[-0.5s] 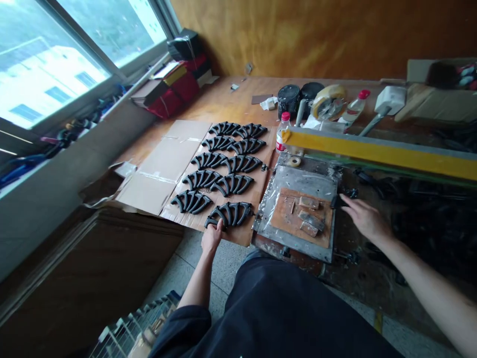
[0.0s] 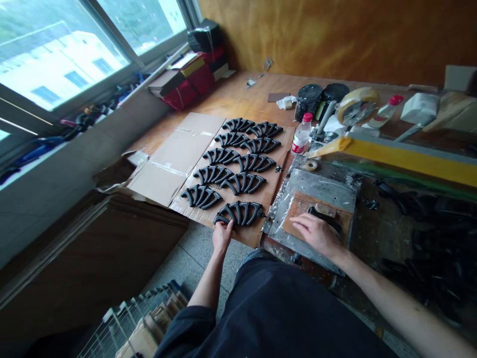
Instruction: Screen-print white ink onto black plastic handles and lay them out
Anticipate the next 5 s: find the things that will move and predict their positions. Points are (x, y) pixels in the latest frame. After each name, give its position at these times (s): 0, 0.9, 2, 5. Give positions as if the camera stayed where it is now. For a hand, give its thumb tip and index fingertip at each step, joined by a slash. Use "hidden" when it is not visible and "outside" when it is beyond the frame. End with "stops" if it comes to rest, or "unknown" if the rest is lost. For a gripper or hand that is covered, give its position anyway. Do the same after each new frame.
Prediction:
taped cardboard sheet: (177, 157) (177, 157) (140, 155) (225, 163)
cardboard sheet with rows of black handles: (235, 177) (235, 177) hidden (185, 149)
left hand: (231, 220)/(227, 225) (203, 221)/(206, 227) (137, 188)/(132, 191) (189, 186)/(190, 189)
right hand: (294, 225)/(288, 224) (249, 246)/(246, 244) unknown

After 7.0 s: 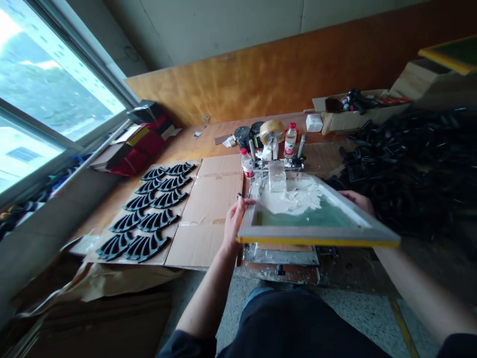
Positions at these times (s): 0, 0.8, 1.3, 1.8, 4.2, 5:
screen printing frame with yellow edge: (298, 207) (287, 223) (289, 223) (309, 170) (307, 171) (298, 219)
ink-covered squeegee: (277, 179) (283, 231) (281, 226) hidden hidden (277, 189)
black plastic handle: (287, 223) (287, 223) (287, 223) (287, 223) (232, 234) (230, 233)
left hand: (244, 200)/(255, 204) (261, 232)/(257, 224) (260, 231)/(256, 223) (239, 181)/(250, 179) (232, 211)/(236, 216) (249, 213)/(257, 214)
right hand: (333, 194)/(330, 193) (293, 231)/(289, 235) (284, 226)/(279, 222) (316, 187)/(318, 190) (281, 223)/(275, 219) (323, 194)/(316, 189)

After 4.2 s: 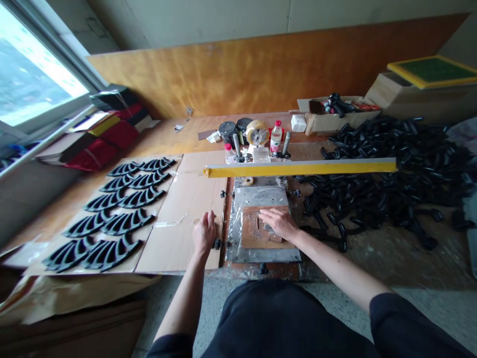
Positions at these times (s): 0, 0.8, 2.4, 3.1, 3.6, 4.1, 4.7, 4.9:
screen printing frame with yellow edge: (291, 168) (281, 217) (296, 166) (294, 168) (294, 168) (278, 220) (273, 219) (274, 219)
ink-covered squeegee: hidden (260, 185) (260, 185) (260, 185) (260, 185) (260, 185) (264, 227) (266, 222)
black plastic handle: (267, 218) hidden hidden hidden (201, 239) stops
black plastic handle: hidden hidden hidden (308, 207) (264, 222) hidden hidden hidden
left hand: (212, 210)/(217, 215) (230, 212)/(239, 212) (218, 175)/(234, 173) unknown
right hand: (265, 221)/(259, 217) (305, 191)/(299, 186) (291, 195)/(293, 198) (312, 205)/(304, 203) (271, 222)/(265, 217) (302, 194)/(303, 196) (272, 225)/(270, 229) (272, 223)/(268, 226)

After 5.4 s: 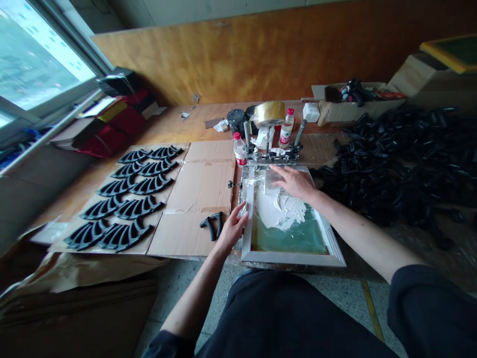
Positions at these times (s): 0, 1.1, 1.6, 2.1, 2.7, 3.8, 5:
screen printing frame with yellow edge: (286, 214) (309, 157) (309, 157) (287, 214) (283, 211) (313, 158) (313, 158)
ink-covered squeegee: (273, 181) hidden hidden (272, 181) (277, 220) hidden hidden
black plastic handle: hidden (318, 221) (271, 212) hidden hidden (274, 211) hidden
left hand: (247, 213)/(247, 205) (207, 227)/(210, 238) (224, 185)/(227, 194) (245, 212)/(247, 206) (251, 221)/(248, 212) (234, 177)/(244, 173) (223, 168)/(235, 169)
right hand: (277, 181)/(274, 167) (323, 221)/(315, 216) (276, 214)/(271, 209) unknown

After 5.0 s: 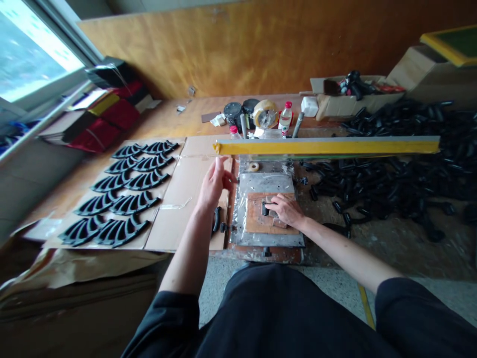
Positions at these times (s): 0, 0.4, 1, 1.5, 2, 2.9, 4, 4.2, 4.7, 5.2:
screen printing frame with yellow edge: (309, 148) (286, 203) (280, 206) (280, 205) (310, 174) (318, 147) (285, 208) stops
ink-covered squeegee: hidden (272, 166) (272, 216) (268, 209) (268, 150) (268, 150) (268, 150) (267, 179) (271, 211) (264, 187)
black plastic handle: (268, 208) hidden hidden hidden (270, 207) (185, 244) (187, 240) stops
left hand: (219, 161)/(232, 163) (238, 199)/(245, 196) (248, 217)/(245, 210) (248, 216)/(245, 208) (224, 164)/(239, 164) (194, 237)/(201, 246) (244, 211)/(246, 203) (249, 219)/(245, 208) stops
right hand: (271, 208)/(265, 209) (314, 179)/(308, 180) (280, 215)/(277, 219) (273, 210)/(267, 208) (305, 171)/(306, 174) (322, 190)/(320, 187) (305, 175)/(304, 171) (270, 184)/(270, 171) (276, 214)/(277, 217) (267, 197)/(261, 188)

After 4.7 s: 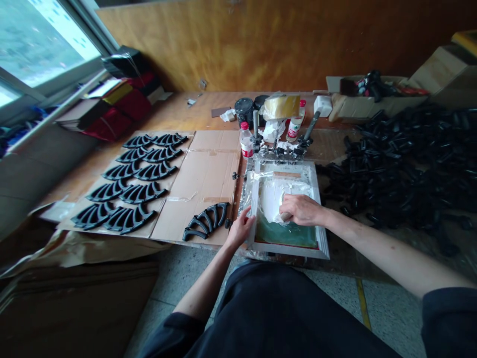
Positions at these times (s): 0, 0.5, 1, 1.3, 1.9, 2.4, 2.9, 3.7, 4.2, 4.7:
screen printing frame with yellow edge: (287, 206) (289, 207) (336, 155) (283, 149) stops
ink-covered squeegee: (283, 212) (278, 187) hidden hidden hidden hidden hidden hidden hidden hidden
black plastic handle: (223, 213) (223, 213) (223, 213) (223, 213) (216, 207) (219, 204) (221, 204) (216, 208) stops
black plastic handle: (215, 216) (215, 216) (215, 216) (215, 216) (188, 214) (184, 200) (184, 193) (178, 155) (181, 159) hidden
black plastic handle: (208, 219) (208, 219) (208, 219) (208, 219) (208, 219) (202, 206) (204, 205) (206, 174) (208, 178) (203, 175)
black plastic handle: (200, 224) (200, 224) (200, 224) (200, 224) (200, 224) (194, 208) (194, 205) (195, 171) (200, 176) (195, 176)
black plastic handle: (192, 233) (192, 233) (192, 233) (192, 233) (192, 233) (187, 211) (186, 209) (188, 173) (194, 179) (192, 179)
black plastic handle: hidden hidden (280, 208) (276, 203) (170, 249) (162, 215) (157, 207) (154, 158) (162, 166) (161, 166)
left hand: (254, 217)/(251, 208) (255, 216)/(251, 206) (236, 152)/(255, 154) (261, 193)/(270, 197) (192, 238)/(201, 245) (188, 216)/(185, 225) (208, 221)/(203, 211) (206, 189)/(204, 181) (212, 194)/(208, 180) (210, 194)/(201, 181)
right hand: (283, 215)/(284, 218) (275, 196)/(270, 187) (313, 181)/(314, 182) (283, 207)/(286, 207) (212, 224)/(214, 219) (208, 225)/(209, 214) (212, 224)/(212, 220) (209, 195)/(209, 198) (210, 188)/(209, 190) (202, 182)/(205, 186)

